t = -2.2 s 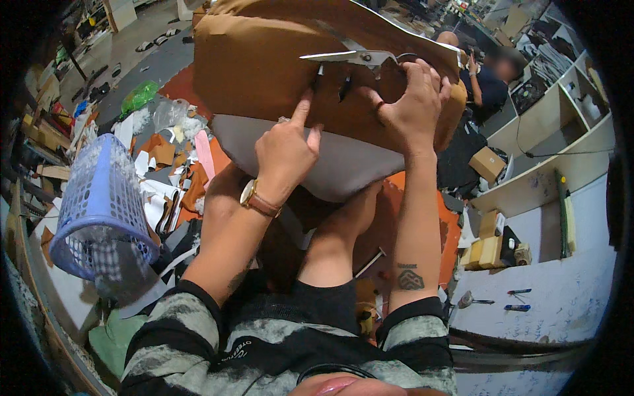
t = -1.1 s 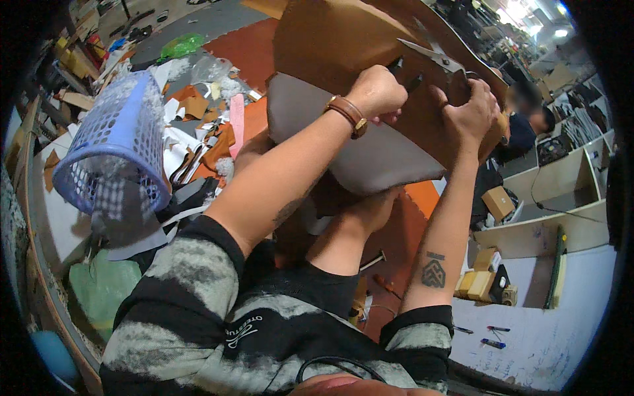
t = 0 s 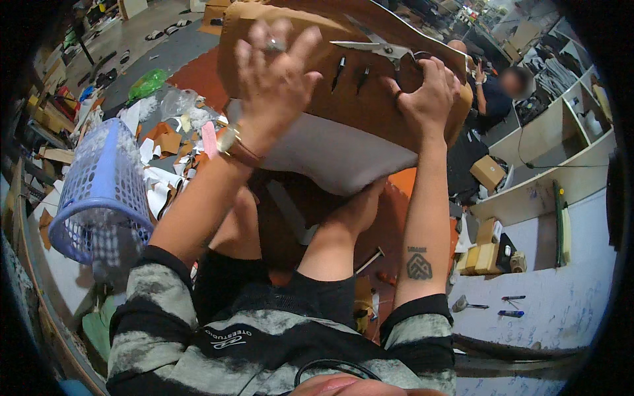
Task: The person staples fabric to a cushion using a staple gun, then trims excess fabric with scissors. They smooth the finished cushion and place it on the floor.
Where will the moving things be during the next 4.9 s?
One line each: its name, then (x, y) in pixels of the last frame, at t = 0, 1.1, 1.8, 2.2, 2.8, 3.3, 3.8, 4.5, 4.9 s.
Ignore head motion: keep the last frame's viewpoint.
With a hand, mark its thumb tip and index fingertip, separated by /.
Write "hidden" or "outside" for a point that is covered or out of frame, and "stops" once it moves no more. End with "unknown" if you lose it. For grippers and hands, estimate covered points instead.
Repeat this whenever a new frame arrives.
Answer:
large metal scissors: (388, 50) (328, 125) (326, 124) (330, 111) (342, 139) (347, 128) (353, 111) (370, 125) (373, 120)
left hand: (317, 79)/(327, 40) (315, 77)/outside stops
right hand: (384, 79)/(418, 60) (318, 132)/(314, 162) (314, 133)/(314, 167) (310, 124)/(321, 154) (322, 148)/(321, 168) (334, 141)/(330, 168) (333, 125)/(336, 159) (350, 147)/(356, 168) (368, 133)/(373, 158)

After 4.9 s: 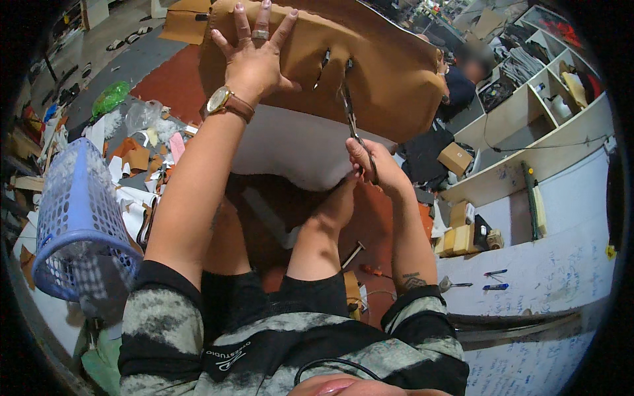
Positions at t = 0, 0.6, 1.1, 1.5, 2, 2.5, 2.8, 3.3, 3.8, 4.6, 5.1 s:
large metal scissors: (353, 124) (368, 88) (389, 76) (394, 79) (388, 91) (386, 73) (380, 69) (379, 115) (357, 106) (356, 102) (367, 109)
right hand: (349, 137)/(354, 161) (374, 96)/(388, 132) (390, 96)/(420, 105) (392, 105)/(417, 102) (384, 119)/(416, 120) (388, 103)/(416, 98) (389, 98)/(413, 93) (382, 143)/(409, 132) (356, 131)/(382, 127) (353, 126)/(379, 123) (368, 130)/(389, 122)

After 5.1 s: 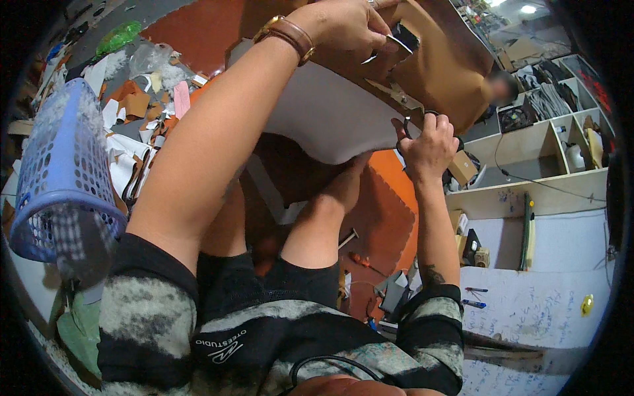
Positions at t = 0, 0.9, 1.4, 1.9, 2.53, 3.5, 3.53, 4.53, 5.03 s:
tan upholstered cushion: (361, 65) (358, 64) (360, 66) (366, 69) (360, 70) (362, 63) (361, 59) (355, 70) (359, 149)
large metal scissors: (405, 101) (415, 102) (460, 45) (455, 39) (429, 29) (439, 46) (434, 42) (447, 196) (446, 212)
small tan leather cutout: (388, 57) (399, 53) (345, 14) hidden hidden hidden hidden hidden hidden
left hand: (388, 46)/(380, 42) (395, 33)/(388, 32) (340, 23)/(350, 9) (355, 32)/outside (345, 37)/outside (380, 33)/outside (373, 23)/outside (342, 13)/outside (288, 154)/(275, 91)
right hand: (401, 123)/(425, 121) (405, 116)/(425, 127) (432, 47)/(470, 55) (437, 50)/(466, 54) (415, 61)/(455, 56) (419, 73)/(458, 72) (414, 67)/(453, 66) (445, 184)/(435, 189) (422, 210)/(412, 211)

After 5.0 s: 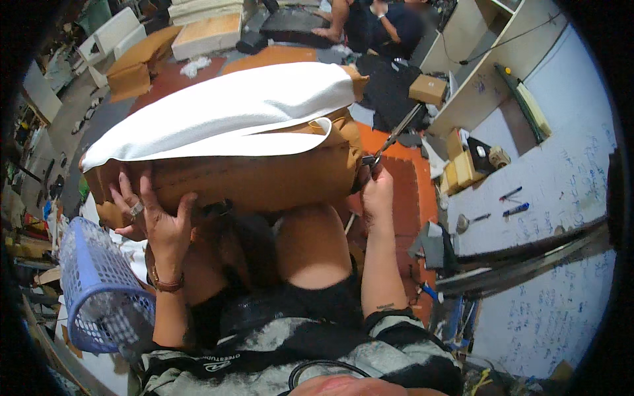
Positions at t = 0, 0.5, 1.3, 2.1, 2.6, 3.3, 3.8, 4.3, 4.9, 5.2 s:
tan upholstered cushion: (233, 153) (233, 158) (232, 161) (236, 158) (228, 159) (208, 170) (182, 176) (182, 169) (194, 176) (197, 171)
large metal scissors: (388, 142) (430, 147) (371, 135) (377, 139) (376, 164) (279, 159) (219, 159) (195, 170) (163, 186) (155, 182)
long tan leather strip with white backing: (223, 148) (209, 156) (202, 155) (217, 144) (226, 142) (227, 142) (205, 149) (166, 154) (189, 147) (183, 143)
left hand: (187, 192)/(143, 166) (305, 165)/(301, 122) (338, 130)/(336, 124) (334, 128)/(339, 116) (344, 119)/(340, 113) (337, 93)/(338, 74) (334, 75)/(322, 27) (260, 151)/(238, 66) (117, 173)/(111, 171) (121, 170)/(115, 163)
right hand: (358, 158)/(355, 164) (410, 167)/(431, 156) (386, 154)/(399, 130) (381, 180)/(398, 140) (363, 175)/(376, 149) (311, 178)/(314, 144) (263, 195)/(268, 154) (222, 204)/(234, 162) (179, 230)/(177, 166) (169, 226)/(177, 166)

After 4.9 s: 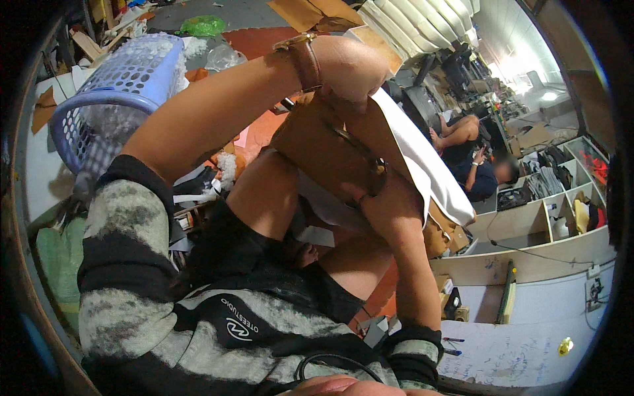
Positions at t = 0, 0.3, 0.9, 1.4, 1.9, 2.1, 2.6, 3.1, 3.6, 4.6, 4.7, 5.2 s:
tan upholstered cushion: (365, 163) (366, 161) (365, 160) (366, 160) (366, 161) (369, 161) (376, 163) (376, 163) (374, 170) (369, 178) (379, 180) (365, 173)
large metal scissors: (363, 150) (359, 141) (357, 134) (358, 130) (352, 124) (354, 122) (374, 149) (398, 278) hidden hidden hidden hidden
long tan leather strip with white backing: (394, 153) (390, 144) (396, 137) (398, 135) (398, 129) (397, 125) (381, 88) hidden hidden hidden hidden hidden
left hand: (355, 101)/(348, 92) (359, 105)/(353, 91) (361, 95)/(351, 91) (362, 95)/(352, 91) (363, 90)/(353, 86) (363, 90)/(351, 85) outside outside (349, 63)/(318, 52) (229, 112)/(238, 116) (259, 136)/(258, 133) (243, 144)/(245, 141)
right hand: (344, 187)/(379, 152) (339, 175)/(377, 151) (342, 171)/(377, 154) (341, 163)/(378, 153) (339, 155)/(373, 143) (342, 157)/(369, 142) (364, 173)/(386, 166) (403, 282)/(401, 288) (444, 234)/(447, 235) (494, 298)/(481, 297) (490, 306)/(462, 307) (369, 330)/(342, 339)

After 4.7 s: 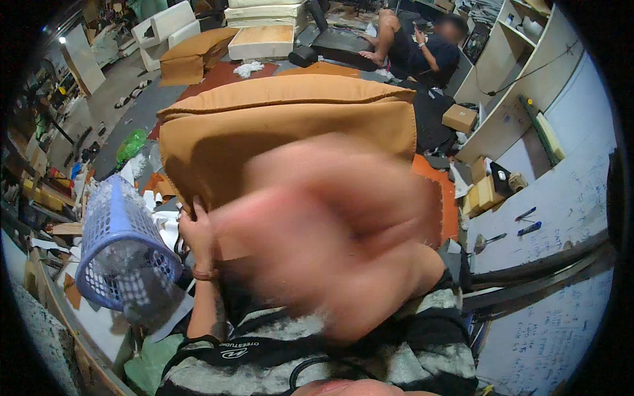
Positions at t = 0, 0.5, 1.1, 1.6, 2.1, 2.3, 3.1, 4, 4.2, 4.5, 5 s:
tan upholstered cushion: (284, 147) (269, 153) (271, 152) (236, 141) (289, 156) (298, 162) (290, 156) (289, 161) (286, 166) (289, 174) (287, 164)
left hand: (180, 203)/(184, 200) (176, 217)/(181, 213) (147, 162)/(167, 145) (144, 135)/(154, 128) (211, 210)/(223, 201) (229, 208)/(239, 200) (264, 160)/(252, 144) (229, 179)/(217, 174) (215, 191)/(210, 196) (207, 202)/(210, 212) (208, 191)/(204, 195)
right hand: (239, 227)/(247, 244) (145, 305)/(179, 321) (403, 134)/(389, 139) (336, 165)/(332, 161) (399, 154)/(389, 154) (393, 187)/(384, 186) (286, 165)/(293, 143) (313, 178)/(324, 158) (361, 175)/(369, 177) (389, 191)/(383, 205) (377, 174)/(381, 182)

